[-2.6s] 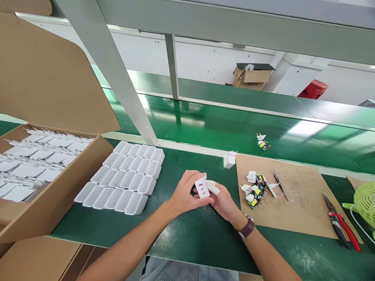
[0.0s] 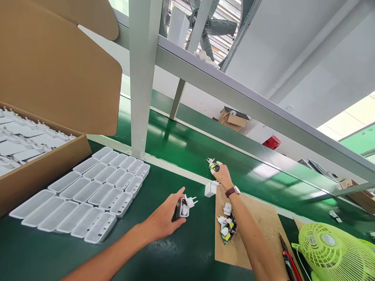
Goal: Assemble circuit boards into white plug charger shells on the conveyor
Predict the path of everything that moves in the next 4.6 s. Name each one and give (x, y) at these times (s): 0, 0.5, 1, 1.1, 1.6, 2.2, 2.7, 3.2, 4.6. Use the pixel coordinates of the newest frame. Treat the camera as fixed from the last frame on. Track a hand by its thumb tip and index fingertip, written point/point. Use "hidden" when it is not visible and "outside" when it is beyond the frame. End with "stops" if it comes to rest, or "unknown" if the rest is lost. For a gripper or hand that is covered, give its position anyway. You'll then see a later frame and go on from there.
white plug charger: (182, 208) (185, 206) (183, 211) (182, 211) (191, 207) (193, 211) (187, 205) (192, 210) (192, 211)
circuit board with white plug cap: (214, 165) (231, 198) stops
left hand: (182, 218)/(185, 189) (186, 217)/(186, 187) (185, 219)/(185, 188) (185, 220)/(185, 188) (190, 222)/(188, 191) (192, 222)/(188, 192) (186, 215)/(188, 189) (189, 216)/(194, 200) (192, 220)/(192, 214)
right hand: (213, 170)/(216, 165) (232, 206)/(232, 195) (183, 219)/(180, 208) (185, 217)/(180, 207) (197, 207)/(192, 202) (196, 208)/(186, 206) (194, 211)/(197, 203) (186, 222)/(199, 194) (184, 223)/(198, 193)

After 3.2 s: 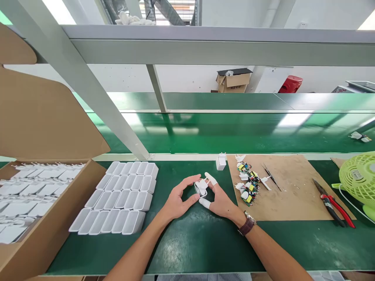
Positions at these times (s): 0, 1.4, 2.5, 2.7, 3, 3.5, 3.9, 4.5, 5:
white plug charger: (201, 188) (202, 189) (214, 160) stops
circuit board with white plug cap: (243, 165) (243, 165) (243, 165) (243, 165) (243, 165) (243, 165) (243, 165) (243, 160) (227, 206)
white charger shell: (134, 222) (134, 222) (134, 222) (134, 222) (134, 222) (133, 226) (182, 192) (190, 184) (191, 183)
left hand: (198, 195)/(198, 180) (202, 197)/(201, 192) (215, 166)/(215, 159) (214, 168)/(215, 159) (184, 176)/(178, 156) (131, 237)/(129, 238) (185, 202)/(181, 205) (192, 191)/(191, 191) (195, 191)/(193, 183)
right hand: (200, 199)/(205, 172) (199, 200)/(205, 171) (205, 193)/(202, 189) (206, 195)/(202, 191) (209, 198)/(203, 196) (208, 199)/(203, 196) (211, 193)/(207, 186) (245, 162)/(246, 156) (224, 192)/(214, 190)

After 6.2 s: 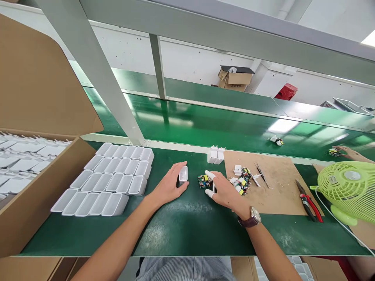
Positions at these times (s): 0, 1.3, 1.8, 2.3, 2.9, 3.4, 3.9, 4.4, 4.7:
circuit board with white plug cap: (206, 182) (199, 177) (200, 177) (201, 177) (199, 177) (199, 178) (193, 178) stops
white charger shell: (183, 174) (187, 178) (188, 178) (189, 178) (188, 178) (189, 177) (194, 177) (194, 180) (198, 181)
left hand: (186, 181)/(187, 163) (192, 184)/(192, 163) (193, 184)/(193, 162) (194, 184)/(194, 162) (194, 184)/(194, 162) (194, 184)/(194, 163) (194, 183)/(198, 171) (193, 181)/(191, 160) (195, 185)/(186, 158)
right hand: (208, 189)/(203, 172) (205, 185)/(202, 167) (206, 185)/(203, 167) (206, 185)/(203, 166) (206, 186)/(201, 168) (205, 186)/(200, 170) (207, 181)/(203, 171) (200, 186)/(192, 177) (203, 184)/(195, 175)

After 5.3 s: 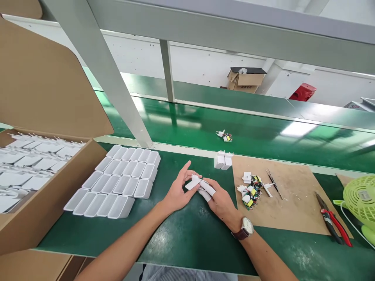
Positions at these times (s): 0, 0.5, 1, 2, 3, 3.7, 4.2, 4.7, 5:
circuit board with white plug cap: (196, 183) (197, 183) (196, 182) (192, 176) (199, 182) (199, 180) (203, 181) (203, 182) (205, 178)
white charger shell: (200, 188) (202, 187) (200, 186) (198, 180) (202, 188) (203, 185) (204, 186) (204, 186) (202, 182)
circuit board with white plug cap: (226, 137) (226, 137) (226, 137) (223, 120) (246, 170) stops
left hand: (198, 185)/(191, 161) (197, 183)/(194, 164) (198, 180)/(194, 158) (221, 125)/(222, 119) (196, 167)/(196, 162) (204, 198)/(197, 165) (208, 195)/(203, 174) (208, 195)/(204, 174) (205, 191)/(202, 172)
right hand: (206, 191)/(199, 180) (204, 191)/(197, 182) (203, 191)/(198, 182) (201, 189)/(201, 186) (205, 191)/(200, 181) (207, 191)/(200, 182) (208, 182)/(202, 180) (209, 182)/(201, 180) (210, 183)/(207, 177)

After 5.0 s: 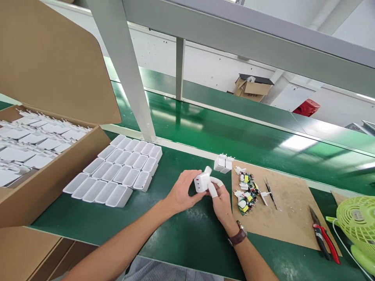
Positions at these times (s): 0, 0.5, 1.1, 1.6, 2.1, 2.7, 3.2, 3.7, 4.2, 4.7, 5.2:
white charger shell: (202, 183) (200, 184) (202, 184) (200, 182) (199, 182) (212, 158) (214, 160) stops
circuit board with white plug cap: (244, 176) (244, 176) (244, 176) (244, 176) (244, 176) (244, 176) (244, 176) (244, 176) (244, 176) (252, 175) (215, 199)
white charger shell: (142, 181) (142, 181) (142, 181) (142, 181) (142, 181) (142, 181) (142, 181) (142, 184) (192, 176) stops
left hand: (203, 192)/(203, 172) (199, 186)/(199, 162) (203, 194)/(203, 190) (205, 192)/(206, 188) (201, 191)/(196, 190) (213, 163)/(214, 159) (197, 160)/(196, 148) (143, 192)/(140, 193) (192, 183)/(190, 184) (192, 184)/(190, 183) (190, 183)/(194, 165)
right hand: (209, 185)/(207, 179) (201, 193)/(209, 172) (200, 193)/(207, 170) (199, 193)/(207, 171) (199, 193)/(207, 170) (203, 192)/(203, 176) (203, 193)/(199, 184) (203, 194)/(197, 187) (234, 184)/(232, 172) (255, 175)/(258, 168) (214, 197)/(203, 188)

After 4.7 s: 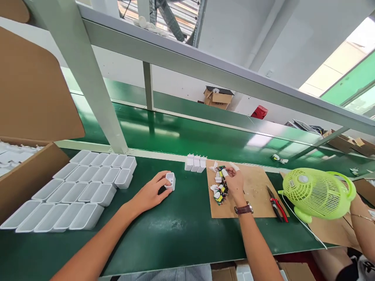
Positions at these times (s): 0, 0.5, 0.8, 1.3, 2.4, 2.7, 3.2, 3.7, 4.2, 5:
circuit board with white plug cap: (223, 172) (193, 199) (186, 194) (189, 194) (180, 184) stops
left hand: (170, 189)/(169, 189) (168, 188)/(170, 171) (168, 189)/(170, 171) (170, 190)/(171, 171) (173, 191)/(173, 171) (172, 191)/(174, 172) stops
right hand: (224, 171)/(227, 164) (192, 196)/(181, 191) (185, 198)/(184, 183) (196, 202)/(192, 184) (187, 193)/(185, 177) stops

